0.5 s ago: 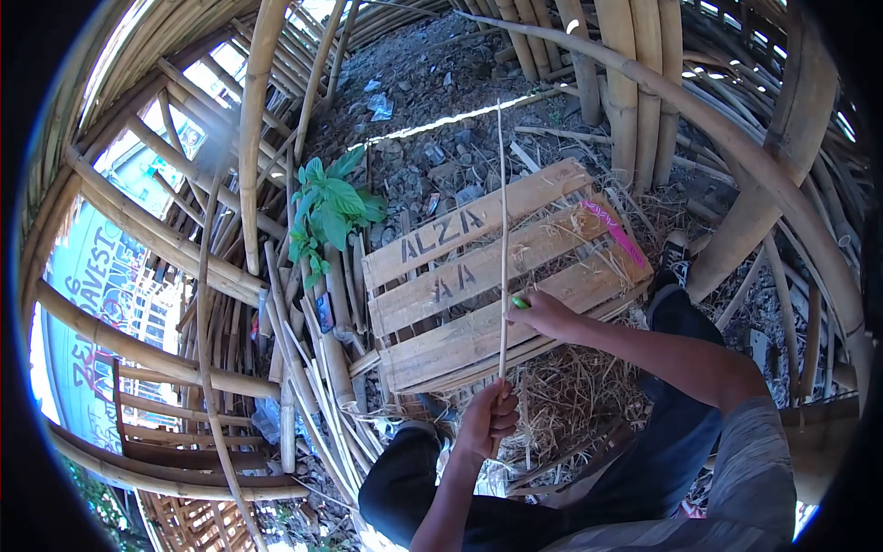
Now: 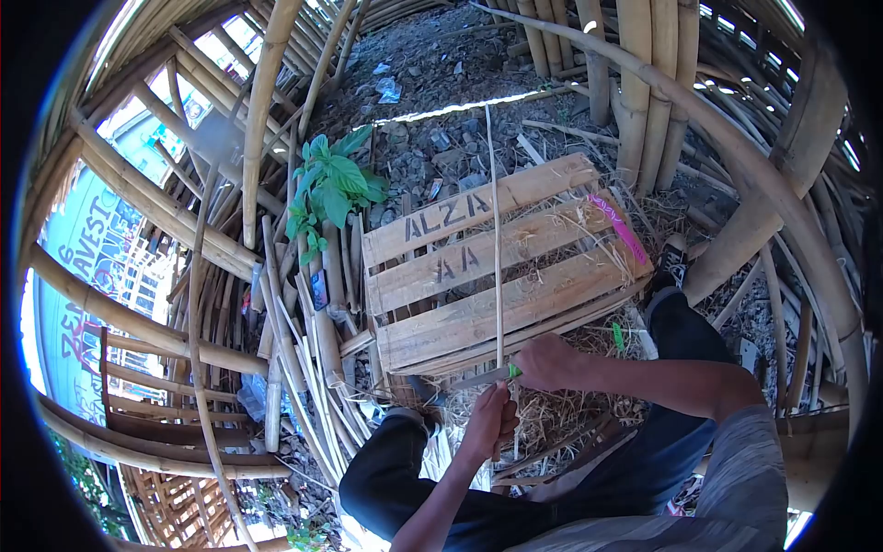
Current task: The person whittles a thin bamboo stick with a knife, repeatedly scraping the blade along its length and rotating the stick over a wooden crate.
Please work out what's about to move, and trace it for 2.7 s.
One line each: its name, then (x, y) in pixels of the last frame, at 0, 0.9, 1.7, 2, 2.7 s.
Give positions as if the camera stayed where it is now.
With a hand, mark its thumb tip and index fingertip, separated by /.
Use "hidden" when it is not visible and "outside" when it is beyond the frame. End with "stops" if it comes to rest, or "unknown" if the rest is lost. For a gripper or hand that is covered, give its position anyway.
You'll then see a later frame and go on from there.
green-handled knife: (502, 374) (512, 305) (495, 379) (518, 305) (492, 381)
left hand: (504, 385)/(502, 403) (502, 400)/(502, 418) (488, 390)/(487, 414) (501, 397)/(501, 421) (493, 401)/(490, 422)
right hand: (520, 375)/(529, 364) (530, 311)/(539, 308) (518, 381)/(529, 371) (532, 317)/(544, 315) (518, 383)/(528, 375)

